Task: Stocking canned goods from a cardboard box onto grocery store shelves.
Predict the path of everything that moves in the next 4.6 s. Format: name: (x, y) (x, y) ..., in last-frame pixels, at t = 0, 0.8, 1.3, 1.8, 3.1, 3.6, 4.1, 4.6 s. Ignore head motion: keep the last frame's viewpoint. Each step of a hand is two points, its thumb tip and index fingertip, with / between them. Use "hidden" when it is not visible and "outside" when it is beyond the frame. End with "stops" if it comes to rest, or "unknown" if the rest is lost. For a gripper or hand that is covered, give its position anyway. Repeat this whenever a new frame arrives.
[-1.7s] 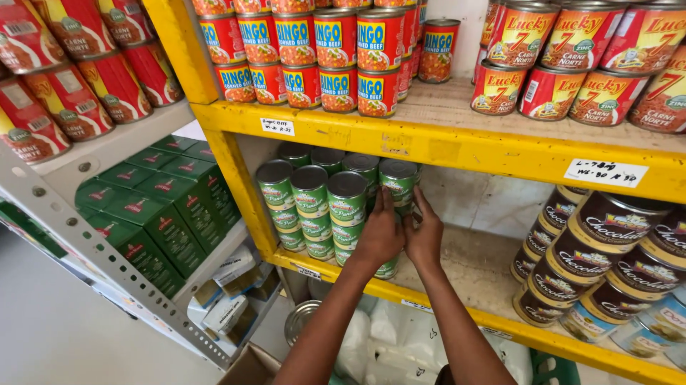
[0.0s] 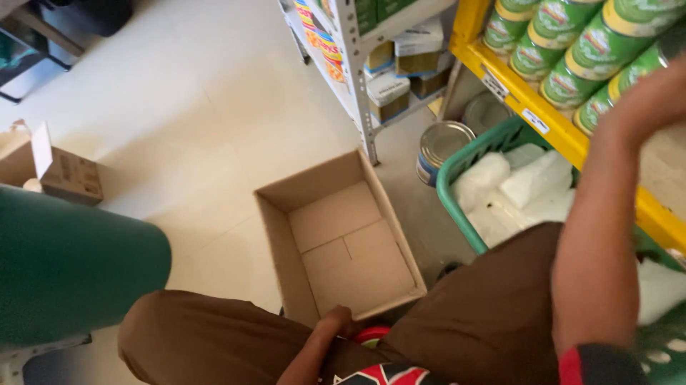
empty cardboard box: (339, 241) (391, 153) stops
left hand: (351, 313)/(344, 309) (400, 267)/(403, 241) (458, 275)/(461, 266) (479, 279)/(479, 272) (551, 318)/(562, 311) outside (673, 318)/outside outside

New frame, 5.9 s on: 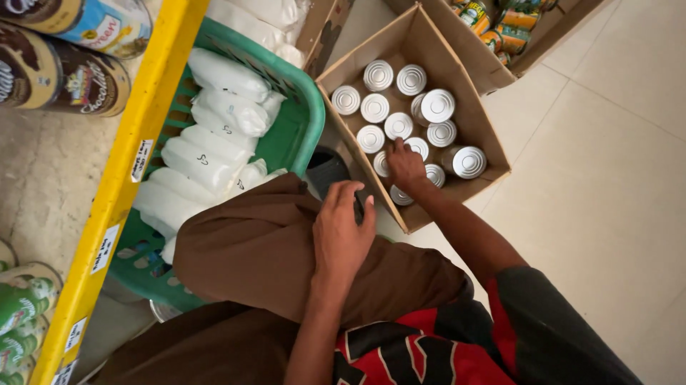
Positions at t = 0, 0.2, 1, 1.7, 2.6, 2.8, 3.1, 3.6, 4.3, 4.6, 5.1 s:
brown chocolate can: (415, 151) (418, 156) (351, 241) outside outside outside outside outside outside stops
left hand: (370, 199)/(361, 186) (369, 203)/(360, 188) (369, 259)/(315, 216) outside outside outside outside outside outside unknown
right hand: (385, 182)/(392, 150) (396, 181)/(401, 143) (395, 231)/(389, 174) outside outside outside outside outside outside outside unknown

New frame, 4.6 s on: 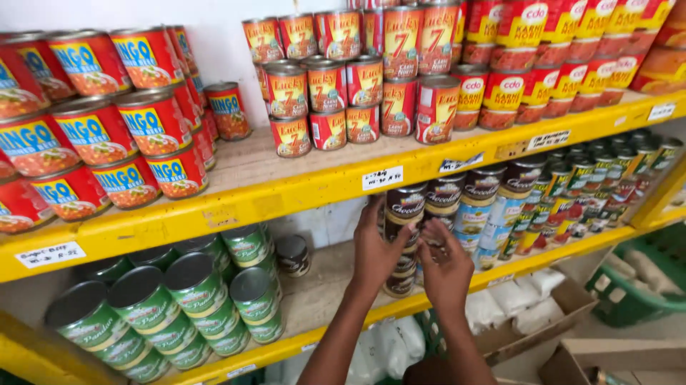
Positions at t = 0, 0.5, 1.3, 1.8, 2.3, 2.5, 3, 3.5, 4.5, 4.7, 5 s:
brown chocolate can: (405, 205) (401, 204) (317, 290) (308, 294) (301, 287) (297, 282) (297, 279) (296, 280) (296, 272) stops
left hand: (412, 225)/(383, 193) (408, 216)/(384, 185) (332, 309)/(304, 289) (329, 340)/(307, 314) (317, 320)/(287, 298) (310, 316)/(287, 292) (309, 316)/(289, 292) (312, 317)/(288, 294) (348, 296)/(339, 280) (365, 234)/(354, 216) (390, 181)/(373, 165)
right hand: (423, 243)/(433, 223) (418, 228)/(425, 197) (339, 314)/(336, 286) (330, 320)/(327, 310) (326, 319)/(308, 300) (320, 314)/(304, 294) (318, 315)/(303, 295) (321, 318)/(305, 295) (356, 294)/(351, 283) (376, 248)/(378, 236) (389, 197)/(393, 177)

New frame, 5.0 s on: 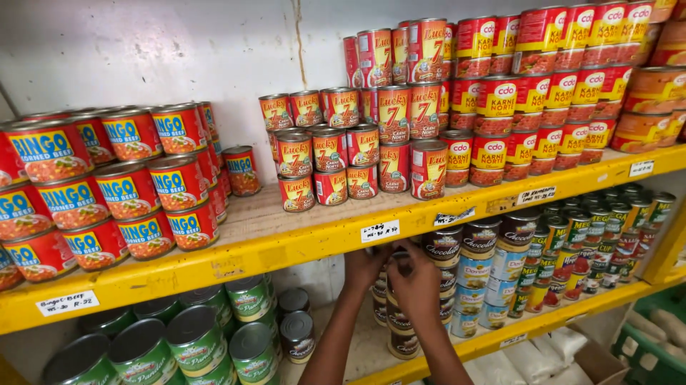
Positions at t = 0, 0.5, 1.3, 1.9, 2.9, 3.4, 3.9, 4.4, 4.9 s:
brown chocolate can: (381, 251) (373, 258) (320, 356) (308, 371) (300, 376) stops
left hand: (393, 246)/(377, 229) (384, 251)/(370, 242) outside/(287, 352) outside/(284, 383) outside outside outside outside outside/(353, 381)
right hand: (391, 262)/(395, 242) (411, 275)/(418, 253) outside/(329, 335) outside/(320, 348) outside/(307, 358) outside/(309, 362) outside/(309, 361) outside/(325, 359) (396, 331)/(393, 324)

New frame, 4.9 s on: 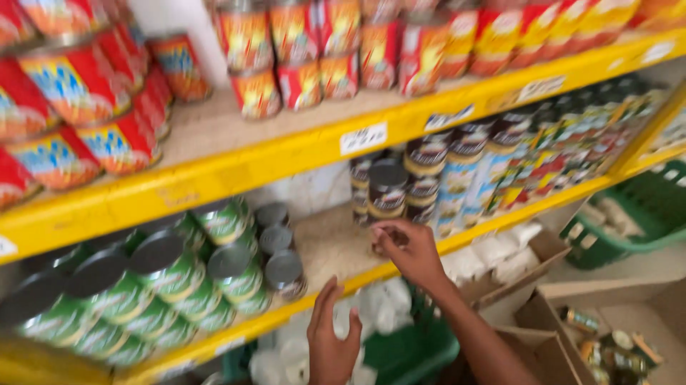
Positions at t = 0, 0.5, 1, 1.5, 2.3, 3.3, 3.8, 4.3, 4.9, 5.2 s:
brown chocolate can: (427, 154) (427, 154) (429, 153) (431, 157) (420, 167) (297, 225) (269, 212) stops
left hand: (354, 311)/(337, 284) (414, 188)/(396, 160) (432, 182)/(414, 152) (436, 193)/(416, 165) (424, 214)/(395, 172) (310, 270)/(262, 245) (289, 238)/(254, 221) (287, 234)/(262, 219) (296, 247)/(286, 234) (319, 299)/(307, 283)
right hand: (378, 235)/(375, 228) (444, 193)/(464, 159) (430, 183)/(453, 150) (433, 191)/(453, 158) (414, 192)/(439, 164) (300, 246)/(307, 211) (287, 227)/(283, 206) (283, 245)/(275, 225) (295, 249)/(285, 231) (313, 303)/(292, 285)

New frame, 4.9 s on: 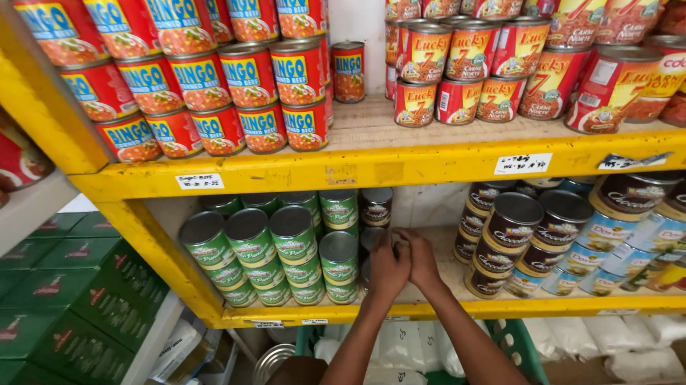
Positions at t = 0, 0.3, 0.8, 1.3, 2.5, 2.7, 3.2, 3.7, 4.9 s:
brown chocolate can: (628, 194) (628, 194) (628, 194) (628, 194) (648, 187) (666, 190) (622, 206) (453, 271) (395, 225)
left hand: (403, 245)/(396, 229) (417, 300)/(408, 280) (465, 338)/(459, 317) (522, 326)/(525, 300) (670, 242)/(629, 173) outside/(667, 174) (646, 304)/(622, 229) (469, 343)/(439, 290) (414, 263)/(391, 233)
right hand: (399, 246)/(394, 227) (408, 302)/(391, 278) (459, 347)/(438, 312) (539, 295)/(546, 291) (651, 236)/outside (639, 240)/(676, 212) (619, 255)/(651, 234) (464, 306)/(477, 257) (422, 228)/(413, 225)

